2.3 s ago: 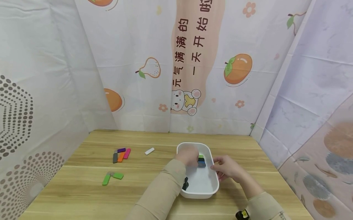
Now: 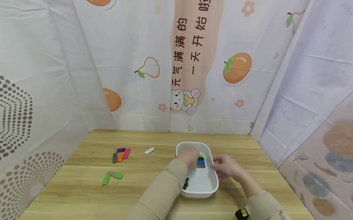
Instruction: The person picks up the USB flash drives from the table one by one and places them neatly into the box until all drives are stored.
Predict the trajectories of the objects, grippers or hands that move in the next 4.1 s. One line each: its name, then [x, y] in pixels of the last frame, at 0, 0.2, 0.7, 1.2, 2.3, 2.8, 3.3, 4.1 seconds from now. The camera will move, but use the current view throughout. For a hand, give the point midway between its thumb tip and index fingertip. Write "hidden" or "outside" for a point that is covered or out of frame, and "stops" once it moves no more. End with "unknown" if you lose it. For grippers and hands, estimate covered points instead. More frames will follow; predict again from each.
left hand: [193, 165] [194, 164] [198, 157] [197, 151] [175, 144] [162, 144] [149, 143] [144, 148]

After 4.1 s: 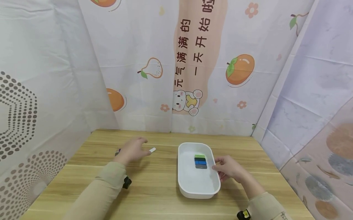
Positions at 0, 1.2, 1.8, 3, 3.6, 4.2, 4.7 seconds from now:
white USB flash drive: [152, 150] [151, 150] [152, 151] [151, 150] [153, 144] [160, 140] [169, 138]
left hand: [146, 148] [147, 157] [146, 157] [143, 155] [148, 151] [153, 145] [162, 141]

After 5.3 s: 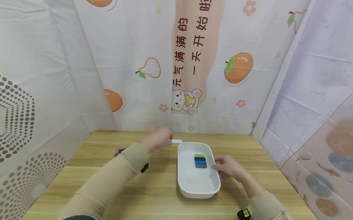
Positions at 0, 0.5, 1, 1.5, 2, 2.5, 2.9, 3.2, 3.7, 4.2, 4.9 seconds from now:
white USB flash drive: [176, 141] [185, 144] [189, 149] [189, 151] [189, 155] stops
left hand: [170, 144] [179, 147] [182, 151] [181, 152] [182, 152] [184, 153] [184, 152] [185, 152] [185, 153] [184, 153] [188, 152]

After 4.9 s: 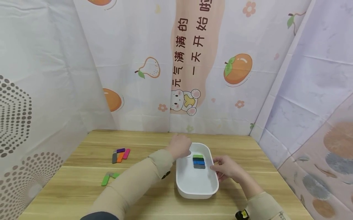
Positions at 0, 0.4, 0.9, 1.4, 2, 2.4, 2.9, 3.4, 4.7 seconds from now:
left hand: [187, 153] [186, 146] [173, 142] [158, 142] [135, 141] [123, 143] [116, 151] [109, 160] [106, 163]

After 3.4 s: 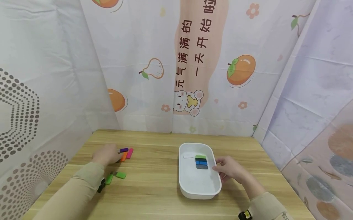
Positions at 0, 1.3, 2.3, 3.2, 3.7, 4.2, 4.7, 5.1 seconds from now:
gray USB flash drive: hidden [118, 156] [117, 154] [128, 148] [139, 149] [150, 149] [159, 149] [165, 148]
left hand: [113, 159] [109, 162] [108, 161] [122, 155] [132, 155] [144, 155] [152, 155] [159, 153]

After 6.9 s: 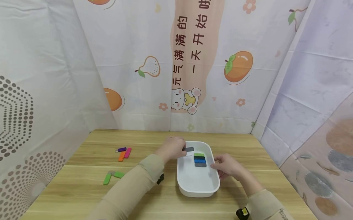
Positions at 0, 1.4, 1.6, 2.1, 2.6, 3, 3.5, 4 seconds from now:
gray USB flash drive: [189, 149] [190, 156] stops

